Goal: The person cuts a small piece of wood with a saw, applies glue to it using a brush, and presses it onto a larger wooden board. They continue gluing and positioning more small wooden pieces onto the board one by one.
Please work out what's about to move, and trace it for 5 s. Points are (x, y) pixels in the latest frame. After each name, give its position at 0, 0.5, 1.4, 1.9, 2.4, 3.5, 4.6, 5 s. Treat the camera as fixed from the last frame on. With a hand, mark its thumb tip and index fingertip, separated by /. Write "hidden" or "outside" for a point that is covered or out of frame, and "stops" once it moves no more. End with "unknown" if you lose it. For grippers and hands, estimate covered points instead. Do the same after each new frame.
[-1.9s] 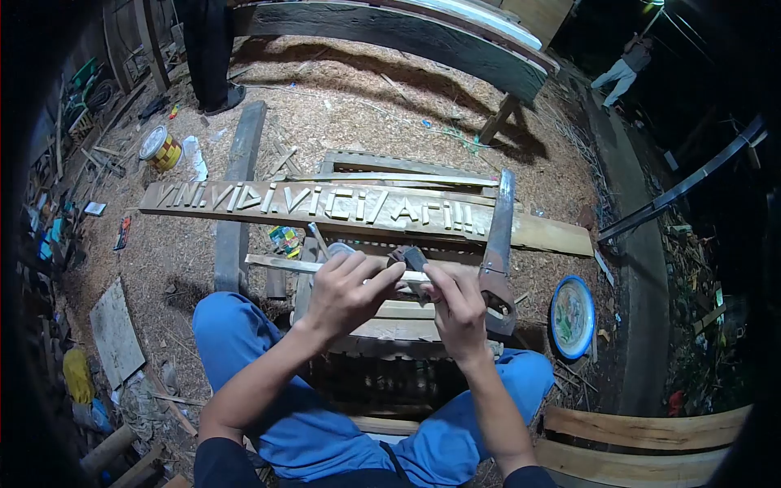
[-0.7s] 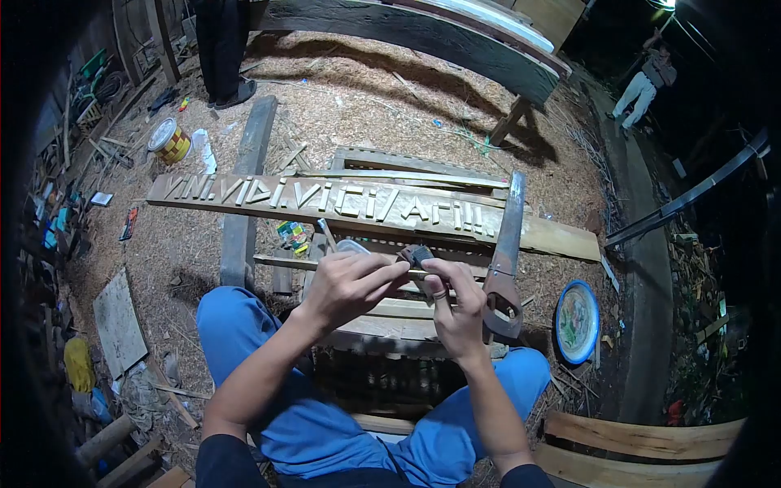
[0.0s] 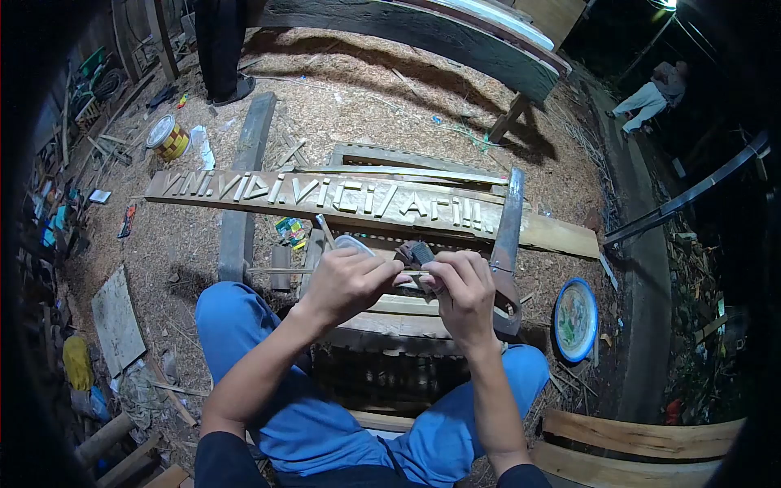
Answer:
long thin wooden strip: (315, 271) (313, 271) (310, 289) (327, 297) (334, 269) (407, 243) (356, 231) (345, 241)
left hand: (400, 276)/(397, 265) (392, 281)/(387, 271) (385, 282)/(374, 280) (407, 270)/(393, 271) (419, 261)/(414, 252) (469, 289)/(470, 281) (428, 278)/(421, 268) (431, 294)/(424, 276)
right hand: (424, 274)/(430, 263) (415, 280)/(420, 273) (417, 284)/(411, 280) (422, 272)/(429, 271) (438, 262)/(443, 253) (509, 295)/(499, 281) (447, 266)/(457, 264) (442, 278)/(452, 275)

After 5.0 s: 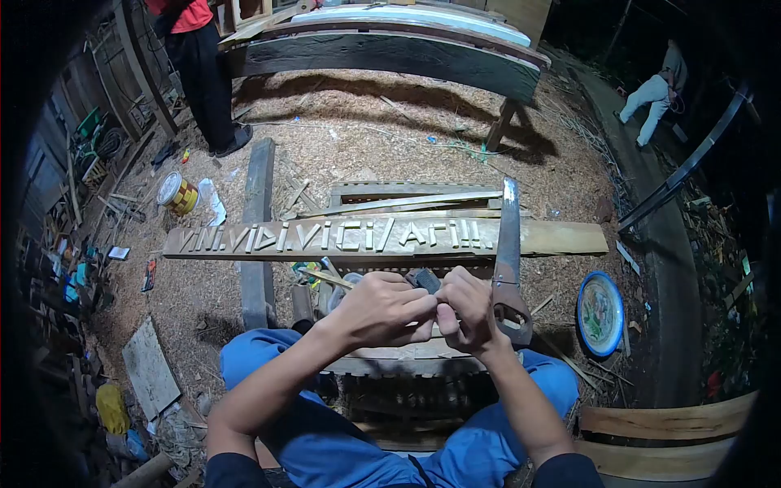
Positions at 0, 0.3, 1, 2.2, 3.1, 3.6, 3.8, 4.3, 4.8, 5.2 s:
long thin wooden strip: (342, 283) (345, 288) (329, 285) (303, 282) (385, 289) (420, 317) (427, 328) stops
small short wooden piece: hidden hidden hidden (465, 289) (489, 297) (461, 288) (459, 273) (426, 281) (417, 272) (416, 267)
left hand: (428, 320)/(419, 304) (427, 325)/(417, 313) (415, 319)/(404, 310) (386, 291)/(372, 295) (454, 354)/(450, 343) (468, 378)/(465, 353) (443, 324)/(448, 315) (419, 292)/(426, 274) (400, 271)/(403, 259) (396, 268)/(398, 260)
right hand: (435, 305)/(445, 300) (435, 318)/(441, 309) (427, 320)/(427, 302) (454, 291)/(463, 277) (472, 284)/(484, 289) (453, 288)/(462, 283) (458, 279)/(461, 262) (426, 293)/(436, 275) (417, 281)/(426, 266) (426, 274)/(433, 264)

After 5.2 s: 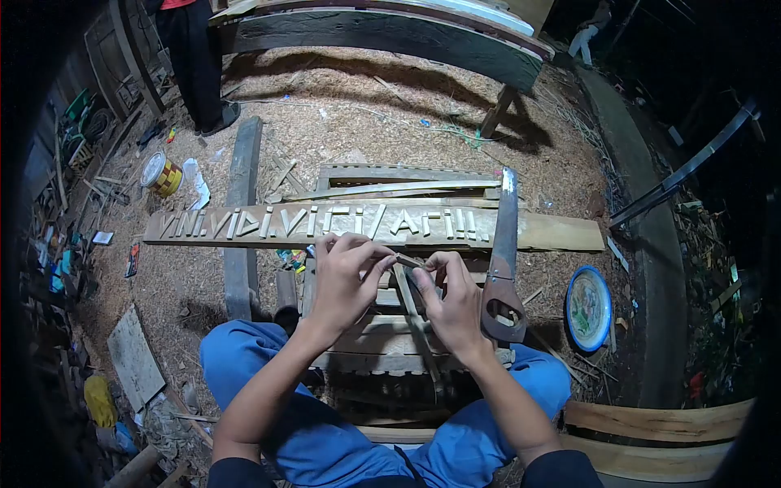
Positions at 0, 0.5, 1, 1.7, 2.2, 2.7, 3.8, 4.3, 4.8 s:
small short wooden piece: (410, 261) (402, 267) (394, 269) (346, 267) (334, 265) (367, 290) (332, 266) (334, 267) (334, 257)
glue applicator stick: (312, 253) (312, 253) (312, 253) (312, 253) (312, 253) (312, 253) (357, 269) (350, 291) (351, 287)
left hand: (388, 262)/(390, 253) (390, 258)/(392, 248) (388, 291)/(389, 248) (344, 288)/(342, 251) (338, 279)/(328, 247) (359, 309)/(358, 267) (335, 281)/(330, 241) (337, 283)/(332, 246) (336, 270)/(329, 234)
right hand: (420, 269)/(428, 258) (406, 282)/(414, 272) (395, 280)/(399, 274) (361, 286)/(361, 273) (363, 285)/(358, 274) (368, 295)/(363, 273) (371, 273)/(379, 267) (368, 292)/(370, 279) (368, 294)/(372, 281)

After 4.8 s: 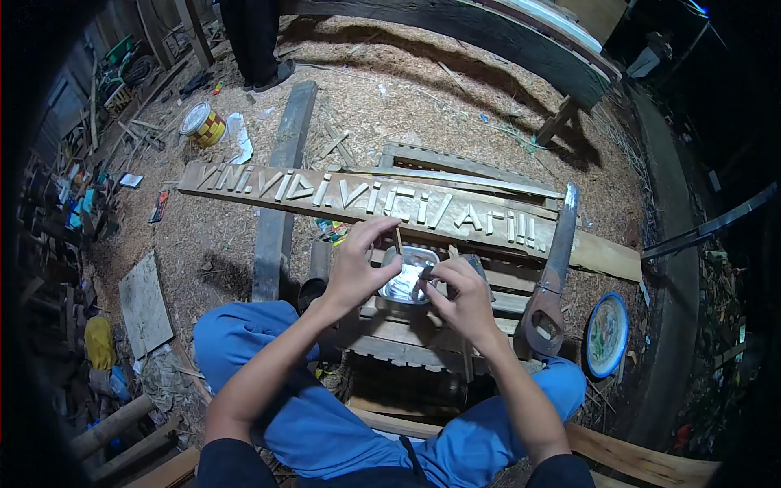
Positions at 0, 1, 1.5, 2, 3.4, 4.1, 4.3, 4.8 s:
small short wooden piece: (398, 240) (416, 262) (411, 267) (415, 266) (439, 260) (482, 258) (479, 253) (482, 249)
glue applicator stick: (423, 278) (445, 262) (438, 270) (442, 274) (514, 248) (589, 250) (588, 244) (549, 250)
left hand: (397, 254)/(397, 216) (409, 280)/(418, 235) (408, 281)/(410, 250) (412, 282)/(415, 249) (432, 276)/(437, 238) (485, 272)/(479, 228) stops
right hand: (425, 285)/(431, 272) (444, 274)/(450, 264) (441, 276)/(445, 264) (440, 278)/(445, 270) (504, 237)/(497, 240) (568, 246)/(559, 232) (572, 245)/(562, 233) (519, 254)/(521, 241)

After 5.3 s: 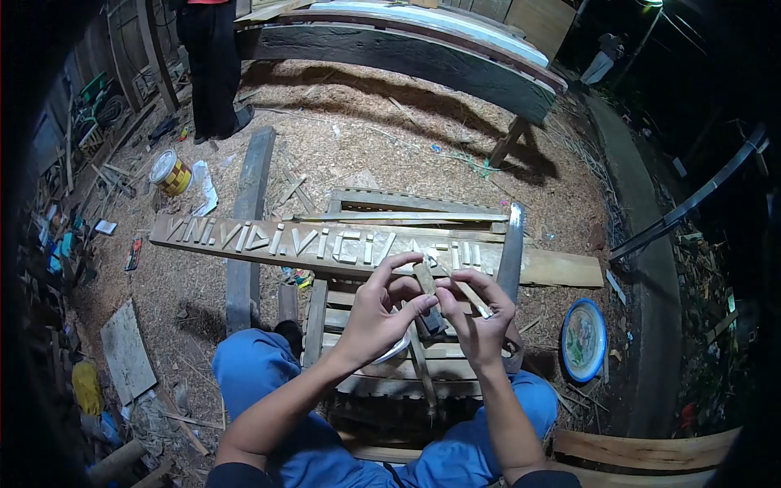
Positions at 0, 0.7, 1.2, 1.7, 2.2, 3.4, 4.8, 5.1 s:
small short wooden piece: (426, 278) (423, 282) (420, 283) (421, 283) (425, 279) (424, 275) (434, 292) (437, 294)
glue applicator stick: (464, 288) (458, 292) (454, 297) (457, 293) (461, 291) (461, 296) (492, 283) (487, 282)
left hand: (430, 297)/(422, 254) (423, 298)/(419, 264) (425, 302)/(416, 264) (423, 304)/(414, 261) (424, 303)/(418, 260) (427, 291)/(424, 262) (433, 314)/(436, 269) (438, 318)/(441, 272)
right hand: (441, 290)/(451, 270) (435, 296)/(444, 275) (432, 299)/(444, 279) (433, 301)/(444, 275) (436, 296)/(445, 271) (434, 299)/(446, 272) (492, 280)/(487, 275) (481, 278)/(477, 273)

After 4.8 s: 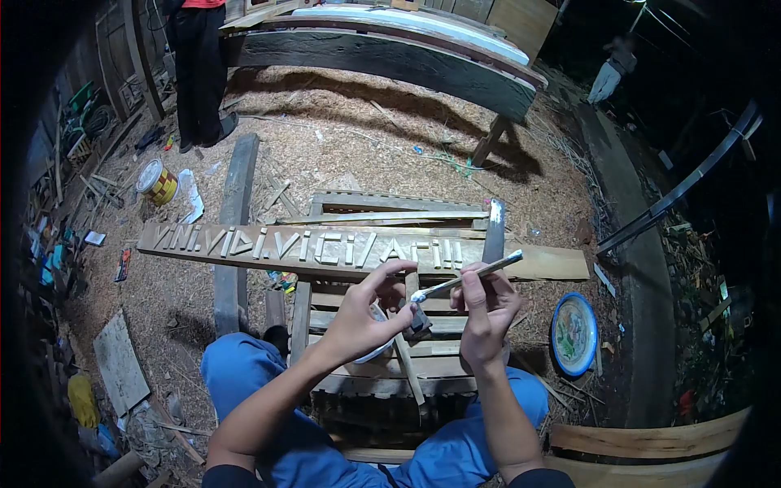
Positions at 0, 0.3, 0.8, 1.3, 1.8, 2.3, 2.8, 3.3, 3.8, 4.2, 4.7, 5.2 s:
left hand: (413, 310)/(413, 265) (418, 314)/(418, 268) (418, 313)/(417, 262) (410, 310)/(409, 266) (411, 311)/(408, 270) (408, 310)/(403, 270) (409, 317)/(404, 273) (413, 322)/(403, 272) (412, 321)/(404, 272) (410, 324)/(407, 279) (409, 330)/(409, 284) (407, 331)/(406, 282)
right hand: (469, 272)/(464, 268) (457, 271)/(454, 267) (461, 267)/(456, 262) (481, 259)/(472, 261) (458, 270)/(451, 266) (472, 271)/(456, 269) (474, 270)/(461, 267) (480, 278)/(466, 281) (463, 273)/(453, 266) (455, 280)/(451, 279) (462, 284)/(457, 284) (454, 290)/(456, 282)

